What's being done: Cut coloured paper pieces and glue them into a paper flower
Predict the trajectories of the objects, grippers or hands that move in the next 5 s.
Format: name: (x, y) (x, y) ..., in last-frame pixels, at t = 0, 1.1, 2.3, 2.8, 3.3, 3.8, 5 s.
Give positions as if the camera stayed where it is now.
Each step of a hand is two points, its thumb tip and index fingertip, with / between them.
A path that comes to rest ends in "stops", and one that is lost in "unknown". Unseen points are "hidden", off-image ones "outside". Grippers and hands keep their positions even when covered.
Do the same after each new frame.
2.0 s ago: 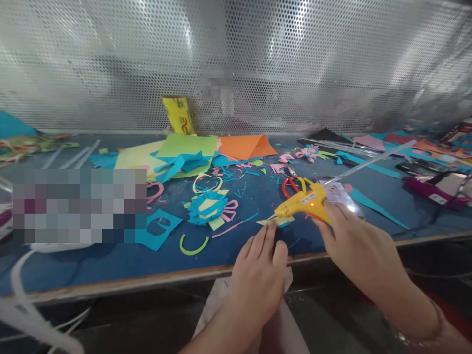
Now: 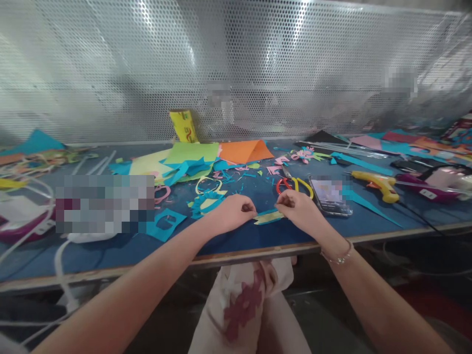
pale yellow paper ribbon with blue edging: (268, 216) (266, 217) (268, 217) (267, 217) (269, 216) (270, 216) (258, 210)
left hand: (256, 213)/(254, 217) (255, 213)/(253, 217) (258, 214)/(254, 219) (258, 215)/(253, 217) (265, 208)/(265, 209) (269, 210)/(268, 213) (259, 213)/(254, 212)
right hand: (278, 207)/(279, 207) (278, 210)/(280, 210) (284, 209)/(281, 205) (284, 209)/(281, 204) (282, 207)/(281, 203) (282, 204)/(282, 200) (264, 194)/(263, 188)

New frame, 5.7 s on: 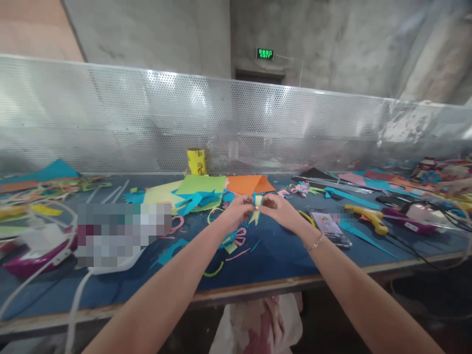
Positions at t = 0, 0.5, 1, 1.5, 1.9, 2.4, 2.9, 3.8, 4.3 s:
scissors with red and yellow handles: (299, 216) (299, 216) (291, 214) (284, 197) (278, 205) stops
pale yellow paper ribbon with blue edging: (257, 206) (255, 203) (246, 199) (241, 199) (245, 198) (246, 201) (245, 204) stops
left hand: (258, 210)/(256, 204) (260, 205)/(256, 203) (250, 205)/(249, 199) (243, 197)/(248, 198) (249, 198)/(248, 196) (250, 200)/(251, 199) (250, 201)/(251, 201) (252, 203)/(247, 206) (254, 204)/(253, 204)
right hand: (259, 208)/(261, 207) (266, 204)/(268, 198) (291, 217)/(294, 209) (278, 206)/(281, 191) (274, 217)/(274, 198) (271, 220)/(273, 199) (273, 218)/(272, 200) (274, 217)/(274, 206) (272, 218)/(274, 207)

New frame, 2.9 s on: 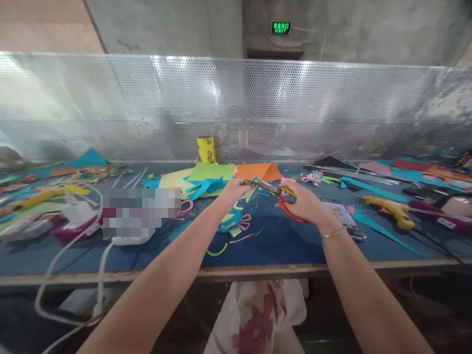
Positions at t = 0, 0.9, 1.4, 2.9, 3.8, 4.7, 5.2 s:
scissors with red and yellow handles: (280, 194) (281, 196) (282, 195) (280, 198) (301, 202) (301, 206) (301, 206)
pale yellow paper ribbon with blue edging: (250, 191) (251, 193) (252, 192) (250, 194) (258, 195) (263, 197) (263, 195)
left hand: (255, 187)/(257, 187) (257, 190)/(252, 192) (259, 191)/(258, 191) (259, 191)/(257, 189) (264, 198)/(262, 196) (268, 198)/(266, 198) (266, 191)/(263, 191)
right hand: (278, 205)/(279, 188) (280, 205)/(281, 194) (278, 206)/(280, 194) (277, 204)/(280, 193) (278, 197)/(278, 190) (265, 194)/(268, 196) (270, 194)/(272, 190)

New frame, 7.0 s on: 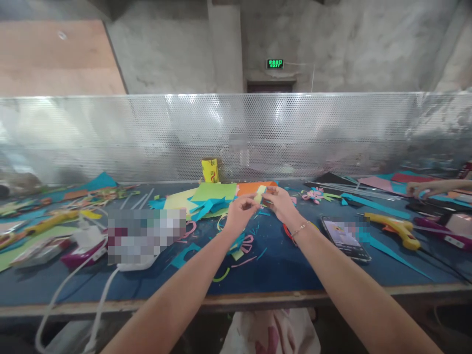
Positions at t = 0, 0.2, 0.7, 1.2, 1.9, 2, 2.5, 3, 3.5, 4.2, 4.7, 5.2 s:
pale yellow paper ribbon with blue edging: (260, 195) (261, 204) (264, 223) (264, 226) (264, 225) (264, 225) (264, 226) (265, 225) (264, 225) (264, 224) (262, 214) (260, 211)
left hand: (260, 206)/(259, 208) (256, 200)/(253, 201) (248, 205)/(246, 225) (253, 212)/(247, 228) (255, 206)/(244, 225) (256, 207)/(245, 224) (255, 206)/(245, 224) (257, 206)/(245, 224) (260, 210)/(247, 223) (265, 230)/(260, 223) (266, 222)/(260, 210) (262, 217)/(260, 206)
right hand: (262, 194)/(266, 188) (264, 202)/(268, 194) (256, 209)/(251, 204) (256, 212)/(248, 214) (260, 210)/(253, 211) (260, 208)/(255, 210) (262, 208)/(256, 207) (260, 208)/(255, 209) (263, 206)/(259, 209) (271, 206)/(275, 210) (271, 209)/(270, 210) (259, 208)/(263, 208)

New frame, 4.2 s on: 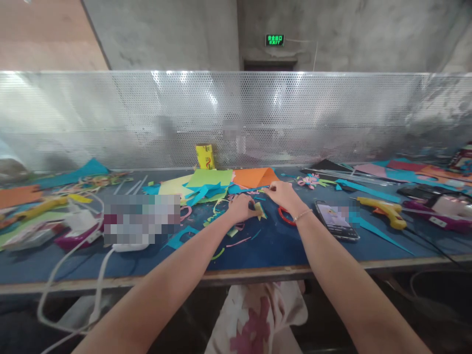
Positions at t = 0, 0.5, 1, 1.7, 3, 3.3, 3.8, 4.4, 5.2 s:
scissors with red and yellow handles: (290, 212) (290, 212) (290, 212) (290, 212) (290, 212) (290, 212) (283, 214) (271, 186) (258, 189)
pale yellow paper ribbon with blue edging: (259, 208) (257, 198) (255, 195) (255, 197) (252, 196) (246, 192) (230, 181) (230, 180) (238, 182)
left hand: (260, 214)/(255, 207) (261, 206)/(255, 194) (257, 201)/(255, 190) (257, 194)/(261, 191) (256, 194)/(253, 190) (250, 188)/(245, 185) (237, 181)/(234, 178) (238, 180)/(233, 179) (248, 184)/(246, 181)
right hand: (266, 191)/(270, 194) (266, 193)/(265, 195) (254, 193)/(258, 192) (258, 189)/(261, 194) (265, 189)/(264, 192) (278, 193)/(279, 195) (282, 211)/(290, 209) (268, 188)/(272, 184) (255, 189)/(262, 178)

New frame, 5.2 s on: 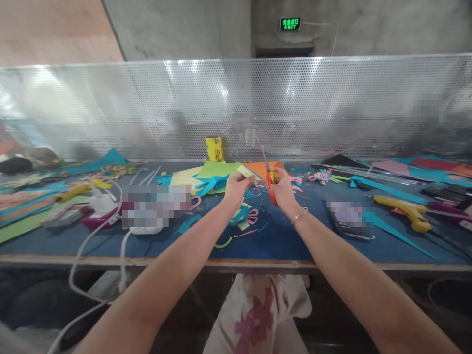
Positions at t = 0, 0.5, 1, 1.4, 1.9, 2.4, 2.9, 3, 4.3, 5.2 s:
scissors with red and yellow handles: (270, 178) (272, 178) (281, 176) (279, 180) (275, 188) (275, 186) (271, 188) (270, 189) stops
pale yellow paper ribbon with blue edging: (247, 173) (240, 171) (235, 170) (235, 169) (239, 170) (242, 171) (236, 170) (237, 169) stops
left hand: (257, 176)/(255, 172) (250, 175)/(245, 171) (245, 171)/(241, 171) (244, 171)/(241, 170) (244, 171)/(246, 166) (247, 172)/(246, 170) (246, 170)/(242, 169) (247, 171)/(243, 169) (250, 173)/(246, 169) (250, 173)/(243, 171)
right hand: (263, 182)/(271, 171) (269, 184)/(273, 173) (274, 175)/(271, 183) (288, 164)/(267, 187) (285, 168)/(263, 196) (288, 167)/(267, 194) (265, 190)/(263, 189) (264, 192)/(264, 188) (263, 194)/(265, 194) (260, 192)/(266, 195)

